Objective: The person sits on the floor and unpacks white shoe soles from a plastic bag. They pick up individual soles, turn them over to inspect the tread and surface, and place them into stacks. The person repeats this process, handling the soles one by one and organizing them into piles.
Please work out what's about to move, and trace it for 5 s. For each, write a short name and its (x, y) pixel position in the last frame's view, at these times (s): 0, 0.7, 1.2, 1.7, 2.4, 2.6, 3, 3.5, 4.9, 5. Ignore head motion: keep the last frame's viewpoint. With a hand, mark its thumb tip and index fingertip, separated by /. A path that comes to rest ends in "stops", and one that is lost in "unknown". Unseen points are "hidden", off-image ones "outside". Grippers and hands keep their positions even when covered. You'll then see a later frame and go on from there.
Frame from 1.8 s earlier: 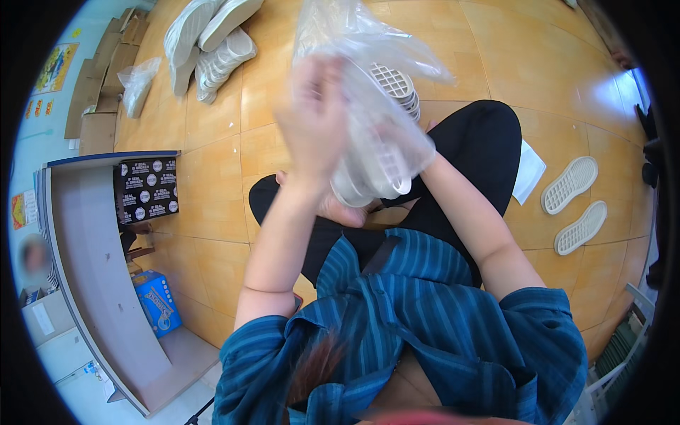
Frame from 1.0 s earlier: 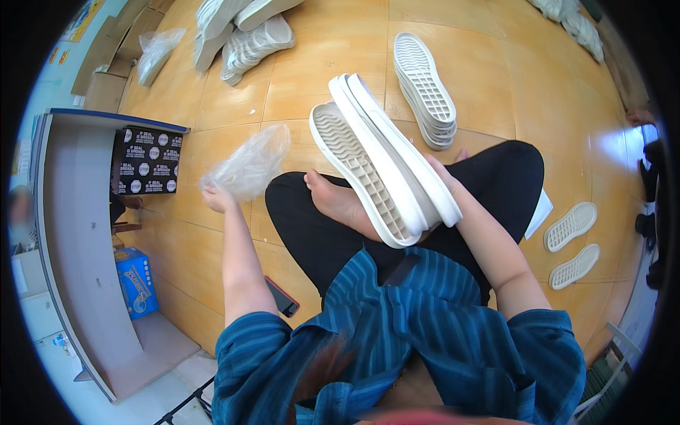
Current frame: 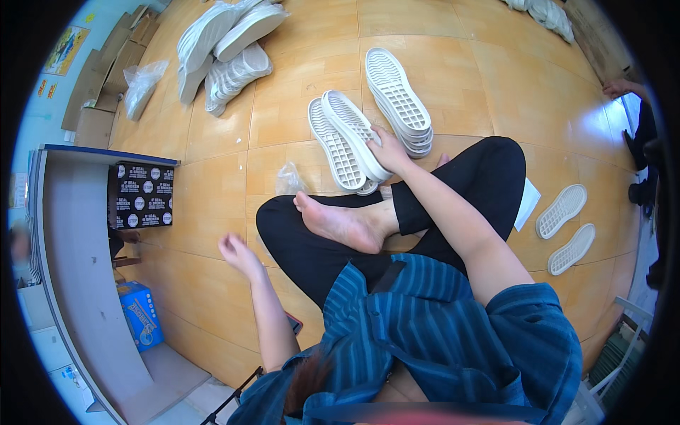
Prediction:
stack of white shoe soles: (345, 143) (345, 137) (361, 131) stops
white shoe sole: (356, 133) (347, 136) (345, 135) (348, 134) (332, 143) (335, 140) (331, 159) (339, 164) (381, 150) (380, 151)
left hand: (229, 235)/(229, 233) (330, 141)/(332, 144) (349, 140)/(349, 139) (348, 147)/(330, 143) (335, 163)/(342, 162) (321, 157)/(340, 154) (312, 155)/(333, 145) (313, 151)/(347, 140) (393, 171)/(347, 140) (392, 170)/(347, 140)
right hand: (366, 139)/(374, 126) (350, 144)/(363, 123) (359, 154)/(365, 123) (376, 155)/(377, 141) (357, 199)/(358, 157) (368, 197)/(369, 159) (369, 209)/(368, 176) (384, 185)/(367, 180) (393, 176)/(380, 191) (393, 176)/(379, 190)

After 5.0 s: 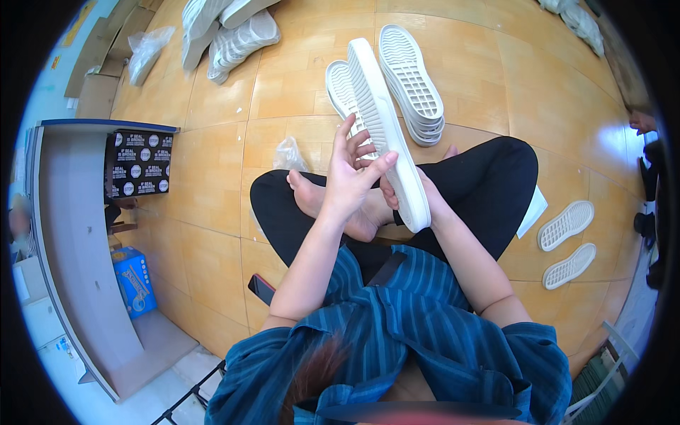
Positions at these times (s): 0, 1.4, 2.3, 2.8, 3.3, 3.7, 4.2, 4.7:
white shoe sole: (385, 133) (332, 122) (323, 112) (344, 117) (440, 84) (457, 77) stops
white shoe sole: (341, 88) (341, 88) (341, 88) (341, 88) (341, 88) (361, 101) (369, 98) (366, 132)
left hand: (394, 157)/(350, 118) (299, 112)/(345, 86) (286, 107)/(332, 86) (325, 109)/(332, 103) (390, 139)/(359, 117) (388, 142)/(356, 117) (354, 154)/(359, 124) (320, 118)/(353, 111)
right hand: (396, 161)/(378, 174) (400, 145)/(382, 146) (396, 148)/(380, 148) (381, 169)/(373, 136) (470, 121)/(460, 98) (460, 113)/(464, 87) (401, 132)/(394, 107) (390, 174)/(378, 132)

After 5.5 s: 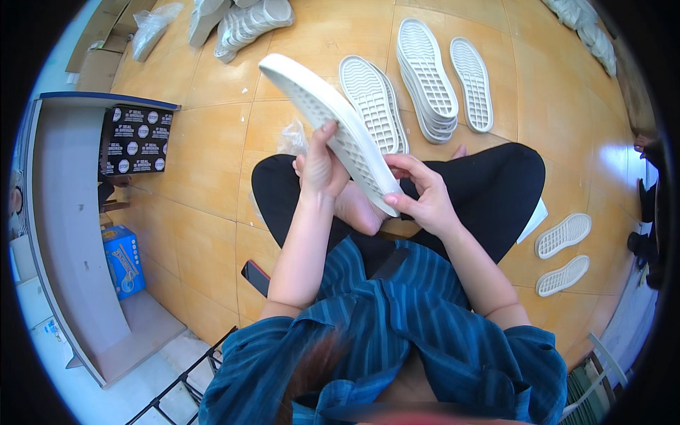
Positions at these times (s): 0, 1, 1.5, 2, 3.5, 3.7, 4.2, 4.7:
white shoe sole: (331, 130) (412, 138) (353, 114) (351, 121) (356, 115) (355, 111) (355, 116) (375, 133)
left hand: (331, 122)/(346, 110) (407, 153)/(373, 112) (311, 115)/(348, 128) (315, 109)/(362, 95) (312, 99)/(369, 77) (310, 99)/(372, 80) (323, 114)/(358, 97) (345, 113)/(348, 105)
right hand: (385, 195)/(382, 157) (414, 153)/(386, 170) (421, 141)/(394, 146) (416, 143)/(393, 147) (414, 148)/(392, 150) (414, 144)/(392, 147) (412, 146)/(390, 145) (394, 173)/(383, 144)

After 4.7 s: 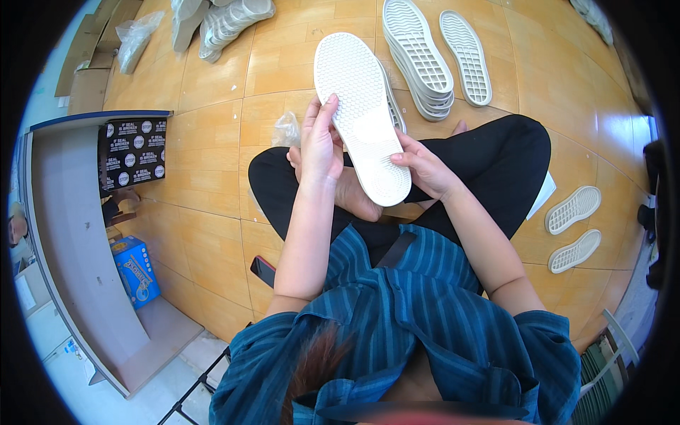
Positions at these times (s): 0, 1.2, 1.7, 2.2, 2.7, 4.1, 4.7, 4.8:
white shoe sole: (361, 117) (465, 50) stops
white shoe sole: (349, 65) (349, 65) (357, 82) (351, 119) (372, 110) (314, 111) (325, 114) (329, 112)
left hand: (332, 99)/(336, 90) (358, 114)/(360, 110) (331, 114)/(328, 110) (332, 113)/(347, 105) (364, 123)/(358, 107) (277, 139)/(341, 86) (297, 131)/(350, 114) (304, 144)/(371, 114)
right hand: (390, 156)/(377, 127) (464, 70)/(466, 55) (368, 139)/(367, 106) (404, 140)/(391, 119) (445, 102)/(418, 83) (423, 103)/(404, 105) stops

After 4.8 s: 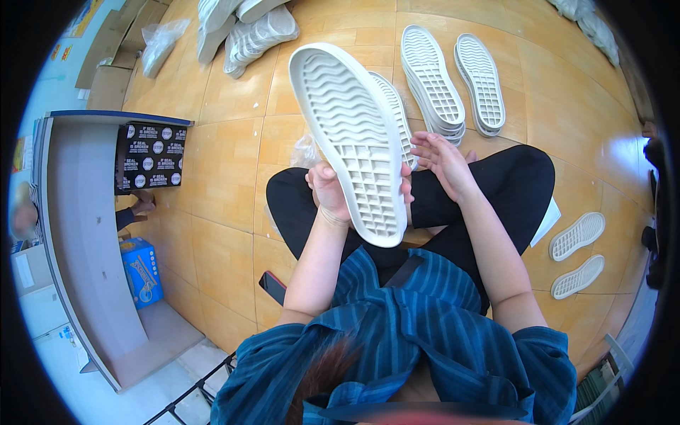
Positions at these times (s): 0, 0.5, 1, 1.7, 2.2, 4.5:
white shoe sole: (356, 143) (387, 142) (366, 133) (362, 128) (353, 127) (477, 80)
white shoe sole: (396, 114) (396, 114) (396, 114) (396, 114) (396, 114) (381, 116)
left hand: (325, 168)/(388, 144) (350, 191)/(383, 155) (328, 126)/(382, 109) (326, 120)/(372, 102) (330, 121)/(362, 107) unknown
right hand: (432, 135)/(417, 135) (433, 136)/(416, 135) (432, 136)/(415, 135) (431, 135)/(414, 135) (432, 132)/(412, 132) (384, 145)/(393, 113)

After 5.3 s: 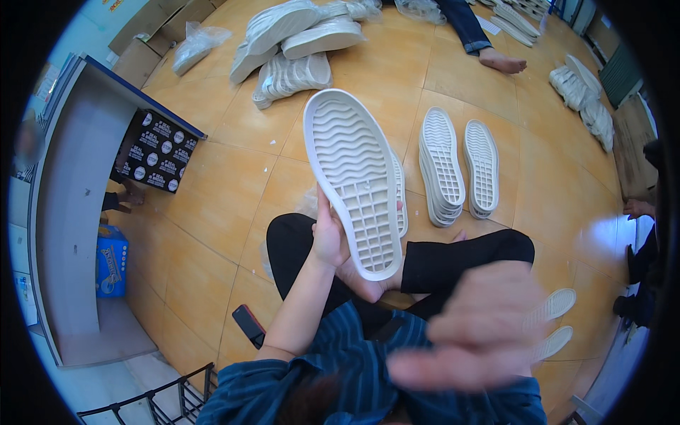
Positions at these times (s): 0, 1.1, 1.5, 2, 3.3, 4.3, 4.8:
white shoe sole: (356, 183) (349, 174) (349, 168) (346, 168) (306, 134) (351, 148) (345, 152)
left hand: (317, 185)/(374, 174) (303, 177)/(366, 156) (306, 174)/(367, 154) (306, 171)/(367, 148) (249, 159)/(301, 131) (319, 126)/(357, 105) (336, 143)/(365, 110)
right hand: (414, 333)/(398, 330) (446, 423)/(371, 387) outside (308, 423)/(315, 403) (446, 358)/(463, 372) (454, 368)/(465, 367) (443, 356)/(445, 352)

